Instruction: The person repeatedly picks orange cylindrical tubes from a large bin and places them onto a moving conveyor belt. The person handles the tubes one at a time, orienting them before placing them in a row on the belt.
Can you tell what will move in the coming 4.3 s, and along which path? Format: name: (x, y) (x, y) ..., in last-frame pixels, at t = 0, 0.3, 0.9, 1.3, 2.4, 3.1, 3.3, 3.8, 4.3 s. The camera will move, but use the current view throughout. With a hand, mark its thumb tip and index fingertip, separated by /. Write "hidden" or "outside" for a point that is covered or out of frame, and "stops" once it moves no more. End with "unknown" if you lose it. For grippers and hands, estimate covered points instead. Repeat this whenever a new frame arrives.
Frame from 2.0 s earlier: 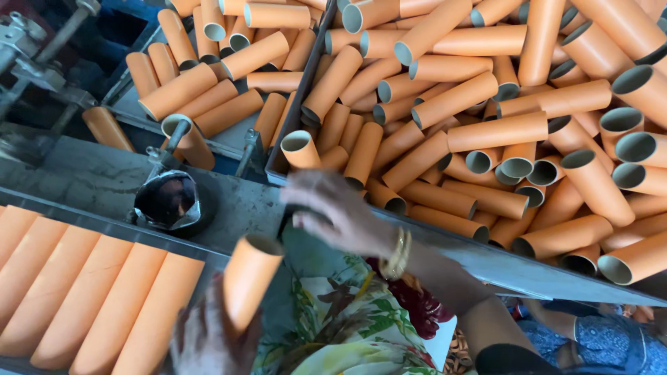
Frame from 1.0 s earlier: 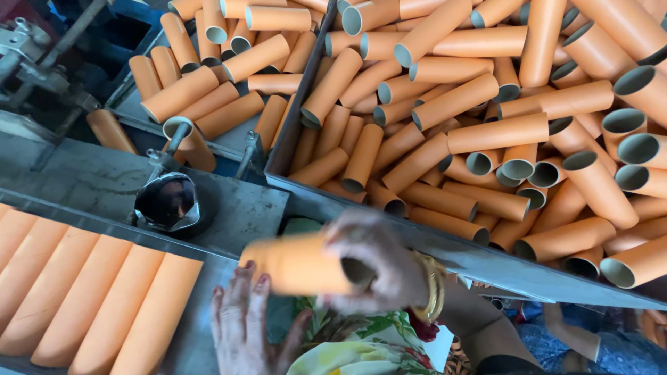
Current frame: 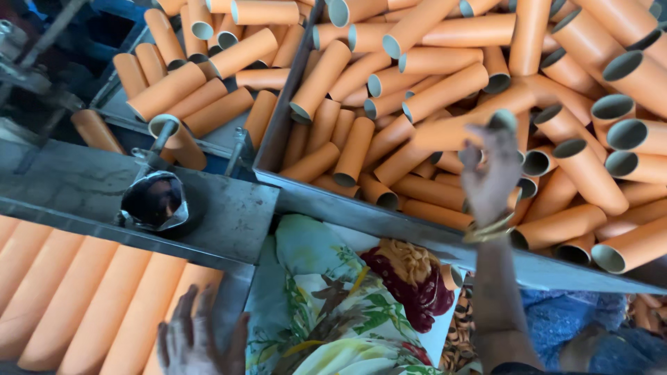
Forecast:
orange cardboard tube: (188, 307) (21, 337) stops
orange cardboard tube: (459, 131) (330, 278) (193, 315) (193, 318) (80, 346) stops
orange cardboard tube: (402, 162) (402, 162) (402, 162) (420, 148) (184, 313) (146, 329) (102, 349) outside outside
orange cardboard tube: hidden hidden (337, 102) (337, 102) (334, 102) (353, 171) (245, 276) (143, 336) (147, 325)
orange cardboard tube: hidden hidden (357, 131) (357, 131) (357, 131) (358, 222) (281, 317) (195, 343) (198, 336)
left hand: (246, 317)/(206, 287) (303, 316)/(267, 280) (205, 342)/(163, 321) (223, 332)/(180, 308) (200, 341)/(144, 324) (171, 345)/(118, 332) (150, 361)/(94, 353) (229, 372)/(160, 340) (230, 363)/(168, 335)
right hand: (471, 142)/(472, 128) (350, 294)/(339, 298) (441, 147)/(451, 122) (425, 149)/(435, 128) (326, 130)/(308, 111) (402, 182)/(407, 169) (328, 255)/(321, 232) (221, 274)/(210, 257) (295, 151)/(283, 142)

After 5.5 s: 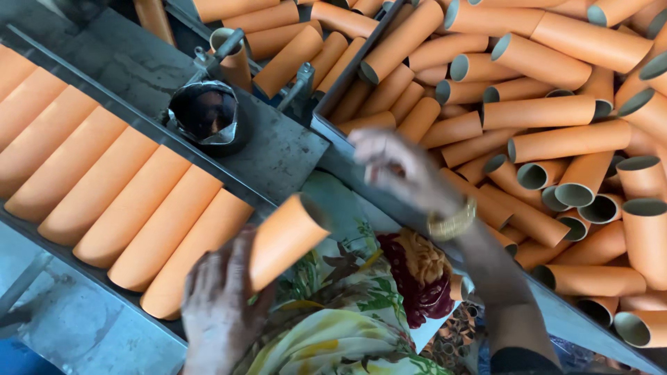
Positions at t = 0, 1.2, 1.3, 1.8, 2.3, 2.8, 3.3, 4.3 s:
orange cardboard tube: (283, 240) (213, 231) (209, 233) (176, 248) (129, 231) stops
orange cardboard tube: (450, 130) (430, 119) (382, 109) (371, 190) (174, 258) (183, 249) (96, 206) (96, 206)
orange cardboard tube: hidden (389, 142) (399, 139) (381, 256) (226, 266) (237, 259) (229, 250) (128, 231)
orange cardboard tube: hidden hidden hidden (361, 107) (361, 107) (361, 107) (363, 109) (243, 257)
left hand: (270, 284)/(245, 229) (219, 257)/(184, 225) (215, 258)/(181, 228) (204, 266)/(168, 242) (250, 293)/(199, 246) (248, 287)/(211, 247) (236, 276)/(204, 245) (243, 291)/(208, 249)
right hand: (371, 175)/(361, 157) (393, 130)/(388, 119) (402, 122)/(403, 116) (435, 204)/(436, 190) (257, 211)/(245, 198) (388, 106)/(391, 77) (376, 103)/(382, 77) (380, 155)/(388, 121)

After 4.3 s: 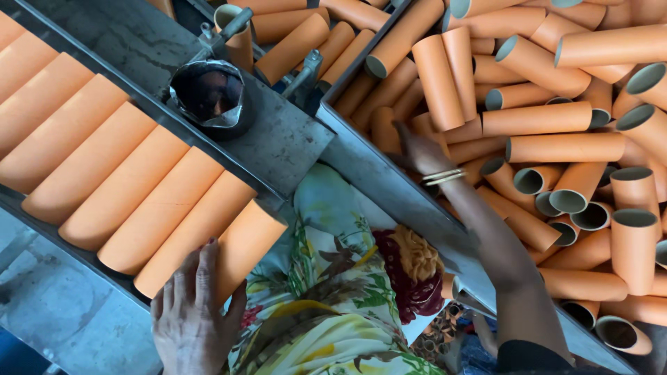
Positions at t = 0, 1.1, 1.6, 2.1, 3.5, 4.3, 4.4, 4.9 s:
orange cardboard tube: (245, 248) (65, 207) stops
orange cardboard tube: (386, 133) (302, 246) (248, 252) (203, 231) (104, 233) stops
orange cardboard tube: (438, 83) (438, 83) (424, 97) (444, 109) (163, 266) (139, 253) stops
orange cardboard tube: (462, 73) (462, 73) (452, 78) (486, 92) (333, 239) (249, 255) (247, 250) (217, 234)
left hand: (243, 283)/(210, 239) (281, 285)/(267, 236) (243, 287)/(219, 244) (229, 267)/(201, 232) (261, 283)/(233, 242) (260, 286)/(236, 234) (259, 279)/(236, 232) (244, 273)/(213, 232)
right hand: (383, 152)/(393, 118) (362, 152)/(353, 119) (409, 92)/(425, 44) (436, 120)/(455, 93) (370, 249)/(365, 232) (408, 113)/(416, 63) (396, 101)/(413, 45) (395, 85)/(407, 56)

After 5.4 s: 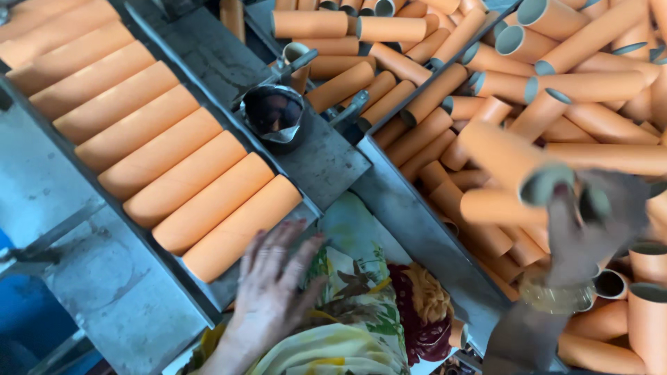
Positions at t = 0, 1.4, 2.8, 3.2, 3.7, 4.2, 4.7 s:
orange cardboard tube: (511, 161) (203, 173) stops
orange cardboard tube: (516, 207) (360, 309) (266, 225) (235, 210) stops
orange cardboard tube: hidden hidden (527, 184) (531, 153) (311, 243) (247, 221) (202, 159)
orange cardboard tube: hidden hidden hidden (564, 196) (384, 254) (376, 255) (339, 251)
left hand: (323, 283)/(316, 237) (360, 334)/(358, 266) (288, 260)/(270, 221) (308, 280)/(296, 242) (292, 286)/(284, 231) (285, 259)/(268, 217) (313, 289)/(310, 235)
right hand: (562, 195)/(578, 189) (391, 331)/(397, 302) (550, 218)/(553, 214) (576, 217)/(579, 208) (404, 264)/(404, 245) (402, 266)/(397, 254) (431, 236)/(436, 213)

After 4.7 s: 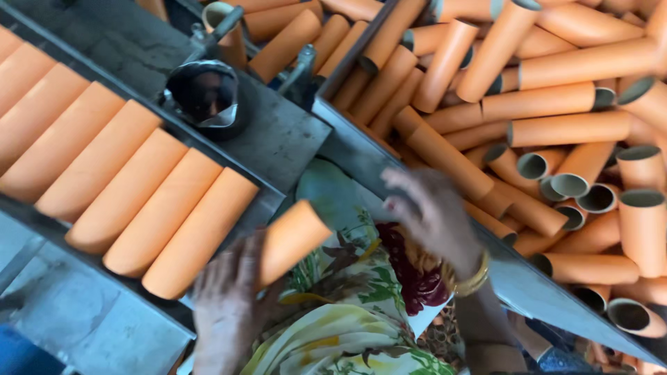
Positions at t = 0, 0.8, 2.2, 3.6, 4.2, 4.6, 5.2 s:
orange cardboard tube: (287, 243) (137, 192) stops
orange cardboard tube: hidden (467, 109) (215, 219) (146, 204) stops
orange cardboard tube: hidden hidden (447, 122) (171, 248) (183, 197) stops
orange cardboard tube: hidden hidden (437, 154) (335, 264) (315, 252) (255, 248) (224, 228)
orange cardboard tube: (498, 50) (498, 50) (498, 50) (498, 50) (498, 50) (498, 50) (443, 79)
left hand: (277, 282)/(258, 230) (276, 266)/(251, 230) (243, 255)/(212, 219) (225, 259)/(188, 222) (296, 288)/(278, 232) (252, 276)/(219, 233) (234, 264)/(198, 225)
right hand: (389, 201)/(388, 176) (467, 166)/(495, 120) (467, 142)/(459, 136) (398, 234)/(387, 235) (390, 175)/(388, 161) (480, 41)/(491, 7) (441, 59)/(440, 54)

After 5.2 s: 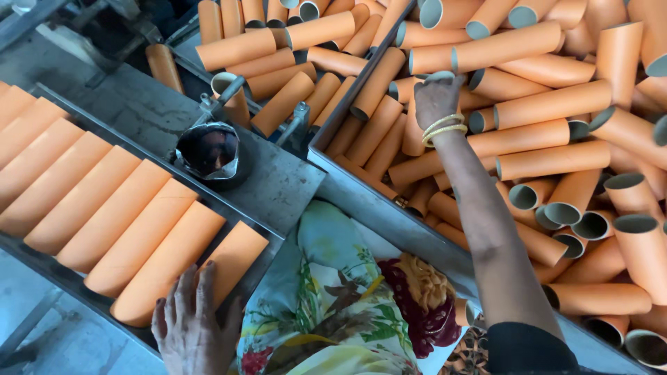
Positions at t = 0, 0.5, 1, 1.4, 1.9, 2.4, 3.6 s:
orange cardboard tube: (227, 266) (189, 245) stops
orange cardboard tube: (425, 117) (363, 223) (247, 277) (227, 262) (245, 255) stops
orange cardboard tube: (422, 112) (422, 112) (422, 112) (415, 126) (365, 283) (244, 274) (215, 284)
orange cardboard tube: hidden (524, 141) (524, 141) (524, 141) (524, 141) (524, 141) (417, 178)
left hand: (240, 300)/(206, 264) (319, 315)/(293, 270) (250, 312)/(215, 270) (230, 298)/(200, 261) (341, 318)/(320, 265) (259, 297)/(230, 259) (303, 312)/(273, 270)
right hand: (425, 99)/(424, 94) (412, 253)/(398, 257) (421, 110)/(425, 73) (414, 141)/(413, 130) (403, 304)/(404, 298) (548, 134)/(609, 111) (474, 219)/(485, 227)

